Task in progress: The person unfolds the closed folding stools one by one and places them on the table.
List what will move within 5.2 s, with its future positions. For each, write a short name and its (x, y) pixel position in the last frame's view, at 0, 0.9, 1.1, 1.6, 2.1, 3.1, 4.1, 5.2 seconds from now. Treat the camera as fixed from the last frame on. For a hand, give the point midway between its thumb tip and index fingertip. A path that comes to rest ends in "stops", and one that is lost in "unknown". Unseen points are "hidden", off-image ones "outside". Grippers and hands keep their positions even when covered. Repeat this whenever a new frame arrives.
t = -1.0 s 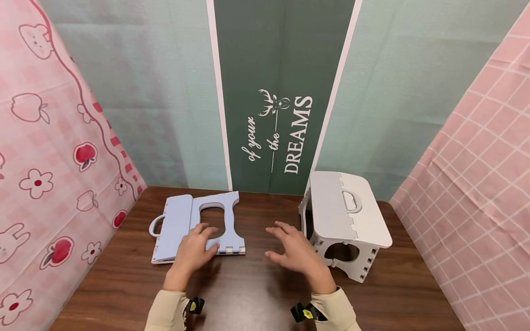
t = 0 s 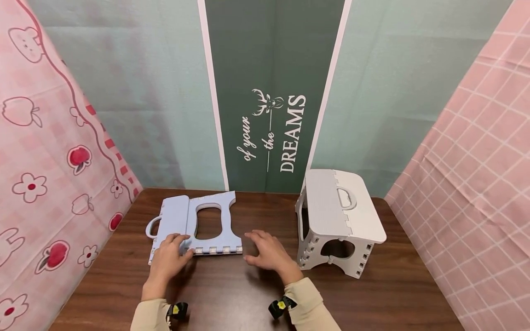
light blue and white folding stool: (192, 225) (191, 226) (191, 226) (191, 226) (192, 227) (192, 225) (192, 219) (198, 215)
left hand: (192, 246) (174, 244) (166, 247) (164, 247) (163, 249) (153, 239) (156, 228) (170, 219)
right hand: (249, 249) (241, 247) (241, 248) (241, 250) (240, 250) (238, 259) (234, 262) (234, 263)

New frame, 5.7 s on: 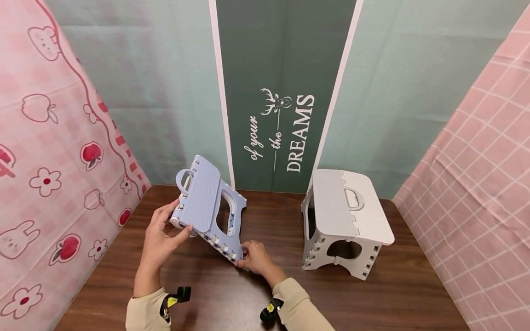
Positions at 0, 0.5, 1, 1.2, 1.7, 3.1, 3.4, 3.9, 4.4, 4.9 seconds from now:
light blue and white folding stool: (210, 211) (214, 209) (221, 208) (224, 208) (235, 208) stops
left hand: (187, 217) (191, 216) (201, 212) (208, 211) (227, 209) (235, 209) (234, 209) (235, 210) (232, 221) (232, 231)
right hand: (241, 260) (242, 260) (243, 261) (243, 261) (243, 263) (245, 247) stops

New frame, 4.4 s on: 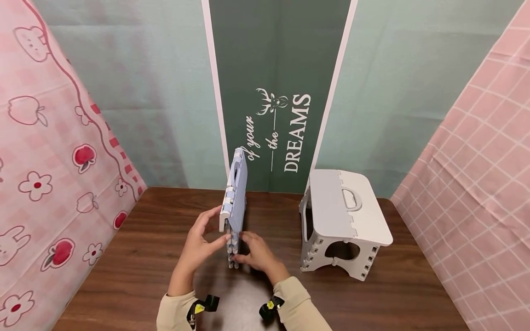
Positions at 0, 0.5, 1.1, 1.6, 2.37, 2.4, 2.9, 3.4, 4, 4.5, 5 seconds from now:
left hand: (228, 224) (228, 234) (233, 243) (235, 246) (236, 246) (236, 246) (233, 248) (231, 247) (227, 247) (224, 247) (221, 247)
right hand: (238, 249) (238, 250) (239, 250) (238, 250) (239, 250) (239, 250) (241, 250) (244, 251) (247, 251) stops

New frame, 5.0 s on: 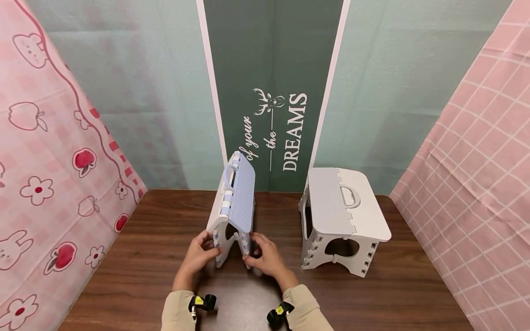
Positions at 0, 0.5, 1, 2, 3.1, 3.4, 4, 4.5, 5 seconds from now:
left hand: (222, 247) (219, 245) (216, 245) (212, 244) (209, 244) (209, 245) (209, 245) (199, 239) (194, 235)
right hand: (250, 251) (251, 250) (252, 250) (254, 250) (257, 251) (257, 251) (258, 249) (265, 250) (268, 245)

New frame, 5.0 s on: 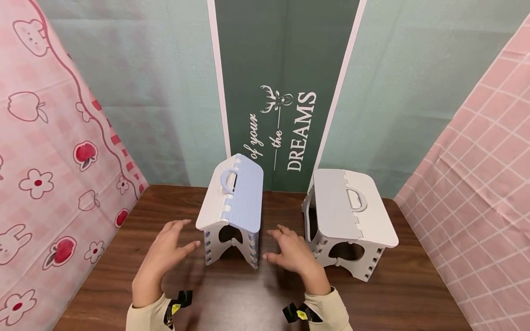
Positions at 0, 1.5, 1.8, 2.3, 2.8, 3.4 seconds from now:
left hand: (196, 234) (229, 215) stops
right hand: (271, 247) (243, 220) stops

